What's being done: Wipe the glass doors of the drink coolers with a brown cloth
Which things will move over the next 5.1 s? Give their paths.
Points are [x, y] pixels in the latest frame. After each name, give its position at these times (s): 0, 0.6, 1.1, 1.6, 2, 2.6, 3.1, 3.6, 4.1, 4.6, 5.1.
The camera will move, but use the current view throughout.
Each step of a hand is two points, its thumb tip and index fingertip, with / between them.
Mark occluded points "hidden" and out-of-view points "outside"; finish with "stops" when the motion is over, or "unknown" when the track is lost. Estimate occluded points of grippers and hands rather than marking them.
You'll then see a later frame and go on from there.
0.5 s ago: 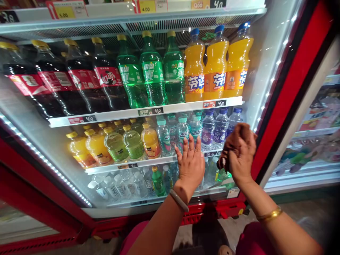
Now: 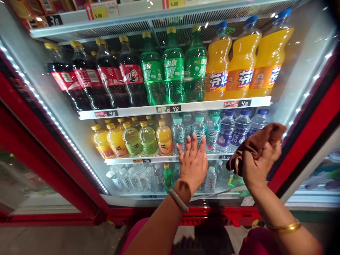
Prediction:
brown cloth: [256, 144] [218, 138] [195, 146] [185, 145] [175, 144] [170, 141] [177, 150] [177, 150] [175, 150] [161, 145] [142, 148]
left hand: [202, 155]/[204, 137] [189, 154]/[191, 137] [179, 155]/[180, 139] [174, 161]/[172, 142] [186, 166]/[176, 143] [178, 156]/[179, 148] [182, 159]/[182, 155] [181, 162]/[182, 154] [178, 161]/[179, 155] [171, 158]/[170, 151] [151, 156]/[147, 148]
right hand: [244, 150]/[257, 137] [209, 155]/[211, 143] [195, 161]/[193, 150] unknown

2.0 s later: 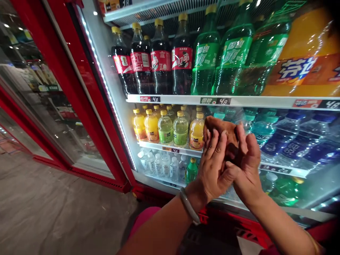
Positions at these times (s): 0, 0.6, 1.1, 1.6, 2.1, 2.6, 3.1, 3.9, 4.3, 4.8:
brown cloth: [224, 137] [211, 133] [219, 144] [220, 144] [216, 144] [202, 136] [181, 134] [174, 133] [180, 135] [176, 137]
left hand: [232, 164]/[225, 136] [218, 150]/[221, 143] [223, 155]/[224, 151] [222, 157]/[225, 150] [219, 156]/[221, 150] [211, 151]/[213, 143] [189, 145]/[187, 136] [183, 141]/[181, 125] [185, 144]/[185, 130] [183, 145]/[182, 133]
right hand: [224, 158]/[242, 131] [228, 146]/[230, 131] [230, 147]/[233, 131] [230, 147]/[233, 131] [229, 147]/[228, 132] [225, 146]/[226, 132] [208, 144]/[208, 130] [207, 145]/[204, 134] [206, 146]/[204, 133] [196, 146]/[193, 133]

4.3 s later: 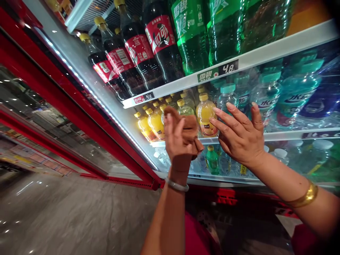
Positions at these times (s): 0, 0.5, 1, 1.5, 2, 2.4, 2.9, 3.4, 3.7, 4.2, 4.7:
brown cloth: [185, 128] [181, 132] [159, 137] [161, 139] [150, 146] [180, 138] [186, 138] [154, 139] [161, 133] [143, 139] [140, 132]
left hand: [194, 136]/[188, 121] [192, 137]/[186, 126] [163, 137]/[153, 126] [161, 139]/[150, 131] [143, 141]/[132, 139] [179, 144]/[175, 131] [186, 146]/[181, 132] [157, 142]/[150, 133] [164, 142]/[158, 134] [149, 143]/[147, 133] unknown
right hand: [219, 132]/[211, 119] [207, 135]/[197, 122] [203, 138]/[191, 129] [202, 139]/[192, 128] [201, 141]/[192, 130] [201, 141]/[191, 129] [199, 143]/[191, 130] [171, 136]/[152, 129] [164, 137]/[146, 130] [156, 146]/[139, 138] [123, 123]/[103, 116]

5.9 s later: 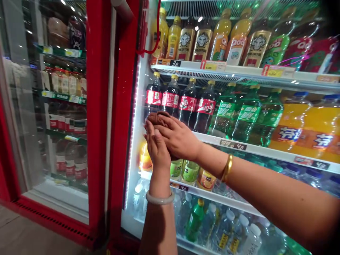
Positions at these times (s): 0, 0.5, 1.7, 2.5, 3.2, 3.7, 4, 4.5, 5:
brown cloth: [161, 122] [194, 125] [210, 142] [227, 149] [287, 149] [280, 164] [306, 152] [304, 165] [314, 163]
left hand: [157, 132]/[151, 119] [177, 134]/[172, 116] [197, 138]/[195, 120] [210, 144]/[211, 126] [225, 148]/[234, 130] [241, 153]/[254, 135] [240, 153]/[256, 135] [256, 159]/[278, 141] [274, 156]/[292, 136]
right hand: [161, 143]/[154, 133] [191, 142]/[185, 136] [208, 153]/[203, 141] [226, 157]/[223, 151] [263, 152]/[267, 146] [269, 161]/[271, 156] [285, 156]/[290, 149] [292, 163]/[294, 157] [307, 166]/[311, 160]

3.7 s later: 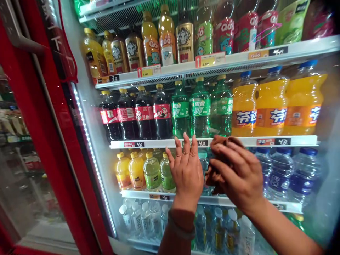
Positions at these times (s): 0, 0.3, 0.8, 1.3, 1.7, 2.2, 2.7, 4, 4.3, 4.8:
brown cloth: [222, 161] [242, 142] [243, 157] [254, 151] [262, 148] [279, 152] outside outside [332, 150] [331, 128]
left hand: [192, 156]/[193, 136] [193, 156]/[195, 136] [208, 158]/[215, 138] [223, 151]/[229, 128] [226, 152]/[230, 130] [236, 155]/[242, 133] [257, 150]/[268, 124] [280, 154]/[290, 133] [289, 153]/[292, 133] [291, 129]/[296, 108]
right hand: [214, 160]/[212, 156] [228, 150]/[226, 143] [234, 157]/[232, 151] [250, 155]/[248, 150] [256, 154]/[256, 147] [273, 157]/[269, 150] [320, 140]/[331, 124] [322, 148]/outside [327, 145]/outside [325, 131]/[328, 110]

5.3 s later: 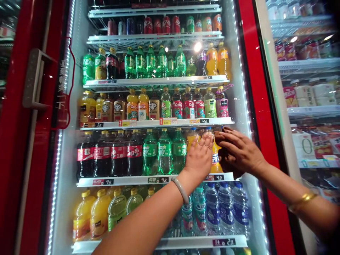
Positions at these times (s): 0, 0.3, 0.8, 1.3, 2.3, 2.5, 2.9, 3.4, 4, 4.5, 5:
brown cloth: [228, 152] [216, 155] [214, 148] [208, 125] [206, 131] [183, 134] [180, 126] [165, 130] [164, 135] [162, 132] [157, 126]
left hand: [210, 153]/[212, 139] [200, 143]/[201, 126] [196, 142]/[198, 125] [192, 140]/[190, 122] [187, 143]/[184, 125] [183, 144]/[179, 128] [163, 132]/[163, 114] [159, 134]/[157, 118] [156, 135]/[152, 118] [153, 133]/[148, 117] [147, 136]/[149, 122]
right hand: [226, 154]/[219, 146] [216, 152]/[212, 143] [212, 147]/[209, 138] [207, 119]/[206, 113] [201, 127]/[197, 118] [185, 136]/[177, 124] [177, 122]/[175, 112] [160, 125]/[158, 118] [161, 130]/[159, 125] [160, 127]/[158, 123] [154, 123]/[152, 120]

